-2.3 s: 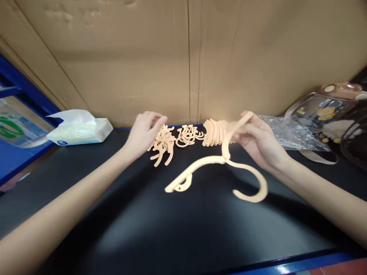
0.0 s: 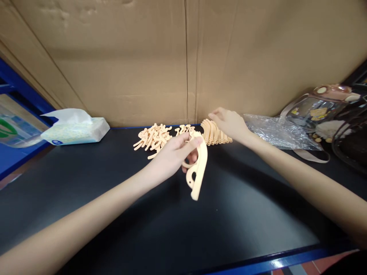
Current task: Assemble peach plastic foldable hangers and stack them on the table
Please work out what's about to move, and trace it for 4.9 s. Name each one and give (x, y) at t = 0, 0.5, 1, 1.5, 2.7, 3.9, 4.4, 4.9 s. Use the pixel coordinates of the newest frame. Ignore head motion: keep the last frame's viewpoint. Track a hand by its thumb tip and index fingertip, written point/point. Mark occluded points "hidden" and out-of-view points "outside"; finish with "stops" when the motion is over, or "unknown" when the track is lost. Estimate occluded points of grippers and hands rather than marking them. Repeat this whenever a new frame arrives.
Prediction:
peach curved hanger arm: (201, 164) (208, 111) (227, 116) (220, 109) (241, 114) (228, 133) (226, 132) (228, 131)
peach hanger hook: (188, 158) (186, 117) (195, 134) (184, 139) (184, 139) (184, 139) hidden hidden
peach notched hanger end piece: (191, 176) (214, 136) (262, 152) (206, 155) hidden (133, 148) stops
left hand: (204, 139)/(197, 151) (194, 110)/(187, 127) (193, 127)/(188, 137) (188, 111)/(189, 124) unknown
right hand: (209, 115)/(212, 119) (207, 112)/(203, 114) (218, 105)/(215, 114) (230, 97)/(230, 93) (235, 107)/(234, 110) (225, 134)/(220, 131) (220, 137)/(214, 131) (207, 186)/(197, 160)

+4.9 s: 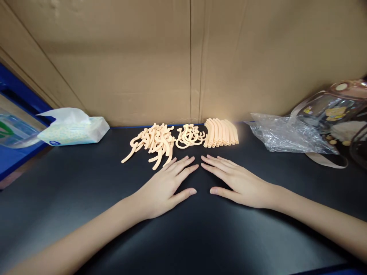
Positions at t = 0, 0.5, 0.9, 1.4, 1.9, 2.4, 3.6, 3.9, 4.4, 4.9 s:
peach curved hanger arm: (231, 131) (231, 131) (231, 131) (231, 131) (231, 131) (231, 131) (231, 127) (228, 132) (211, 186) (208, 187)
peach curved hanger arm: (235, 131) (235, 131) (235, 131) (235, 131) (235, 131) (235, 131) (234, 125) (230, 128) (211, 180) (209, 182)
left hand: (196, 192)/(200, 168) (194, 191)/(199, 167) (195, 192)/(198, 166) (195, 192)/(198, 167) (195, 192)/(198, 167) (199, 183)/(197, 169) (199, 183)/(198, 169) (200, 183)/(197, 160) (203, 192)/(203, 183) (200, 190)/(199, 184)
right hand: (212, 193)/(201, 165) (214, 191)/(202, 167) (215, 192)/(204, 167) (214, 193)/(203, 168) (214, 193)/(203, 169) (228, 125)/(233, 123) (228, 126)/(234, 117) (229, 134)/(227, 128) (216, 190)/(208, 182) (213, 193)/(204, 184)

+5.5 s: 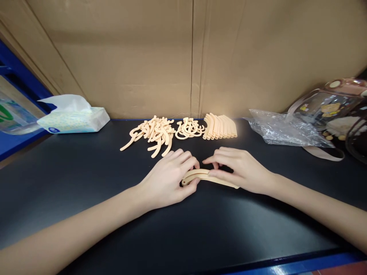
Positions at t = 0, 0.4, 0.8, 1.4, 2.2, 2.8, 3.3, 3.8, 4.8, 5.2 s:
peach curved hanger arm: (208, 178) (207, 184) (206, 186) (204, 186) (206, 188) stops
peach curved hanger arm: (208, 173) (207, 177) (207, 179) (204, 179) stops
peach hanger hook: hidden hidden (194, 132) (198, 127) (214, 161) stops
peach notched hanger end piece: hidden hidden hidden hidden hidden hidden (169, 144) (172, 145) (174, 146) (178, 149)
left hand: (196, 178)/(196, 174) (196, 184)/(195, 175) (197, 187)/(195, 179) (194, 186)/(194, 181) (184, 156)/(180, 157) (171, 144)/(161, 149) (167, 142)/(160, 148) (170, 153)/(164, 157) (169, 153)/(166, 156) (169, 158)/(165, 163)
right hand: (209, 175)/(205, 166) (204, 142)/(203, 141) (197, 134)/(199, 136) (204, 133)/(205, 135) (222, 171)/(227, 172) (221, 170)/(226, 171) stops

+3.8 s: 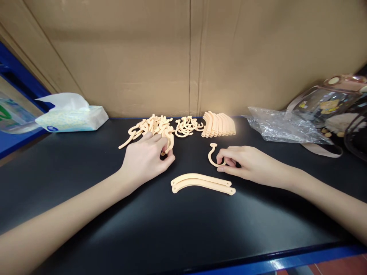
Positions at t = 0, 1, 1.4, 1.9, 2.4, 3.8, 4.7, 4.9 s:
peach notched hanger end piece: (170, 143) (172, 144) (176, 146) (182, 154) (185, 157) (183, 154) (186, 154) (186, 154)
left hand: (168, 151)/(162, 155) (167, 151)/(164, 154) (167, 156)/(164, 161) (170, 159)/(168, 162) (183, 162)/(189, 157) (181, 158)/(189, 149) (193, 186)/(187, 186) (193, 186)/(185, 186)
right hand: (219, 168)/(222, 167) (220, 168)/(221, 167) (220, 168)/(222, 167) (222, 166)/(229, 167) (213, 177)/(204, 161) (221, 152)/(212, 147) stops

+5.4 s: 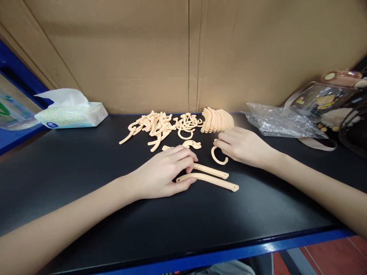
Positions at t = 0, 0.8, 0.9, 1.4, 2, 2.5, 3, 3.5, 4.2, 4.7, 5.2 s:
peach curved hanger arm: (200, 167) (168, 150) (171, 155) (177, 164) (176, 162) (180, 162) stops
peach hanger hook: (218, 155) (223, 140) (220, 139) (208, 135) (211, 135) (209, 137) stops
left hand: (196, 179)/(188, 178) (182, 141)/(182, 151) (187, 151)/(182, 158) (190, 160)/(186, 166) (188, 161)/(189, 160) (189, 163)/(193, 157) (191, 165)/(197, 158) (191, 165)/(198, 157) stops
right hand: (221, 145)/(218, 149) (214, 151)/(213, 153) (214, 148)/(212, 152) (208, 141)/(208, 141) (212, 140)/(214, 139) (208, 142)/(203, 133) (208, 144)/(206, 138) (207, 144)/(205, 137) (206, 145)/(204, 138) (205, 147)/(205, 138) (203, 147)/(206, 138)

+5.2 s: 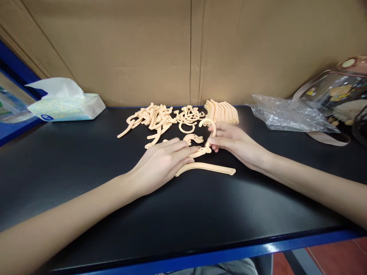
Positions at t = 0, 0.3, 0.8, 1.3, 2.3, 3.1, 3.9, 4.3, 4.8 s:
peach curved hanger arm: (205, 167) (205, 167) (205, 167) (205, 167) (205, 167) (205, 163) (214, 169) (211, 156) (214, 157)
peach curved hanger arm: (182, 157) (182, 157) (183, 156) (181, 156) (180, 156) (168, 168) (167, 170) stops
peach hanger hook: (210, 131) (210, 132) (209, 131) (209, 132) (212, 134) (187, 132) stops
left hand: (194, 158)/(199, 148) (194, 158)/(199, 149) (195, 158)/(199, 151) (193, 159)/(196, 154) (192, 158)/(195, 153) (192, 147)/(188, 157) (191, 149)/(188, 156) (190, 150)/(187, 157) (190, 145)/(191, 151)
right hand: (206, 140)/(209, 131) (206, 143)/(210, 132) (205, 140)/(208, 127) (207, 140)/(209, 129) (203, 141)/(215, 138) (204, 162)/(203, 166) (217, 171)/(206, 164) (210, 158)/(206, 163) (210, 161)/(216, 166)

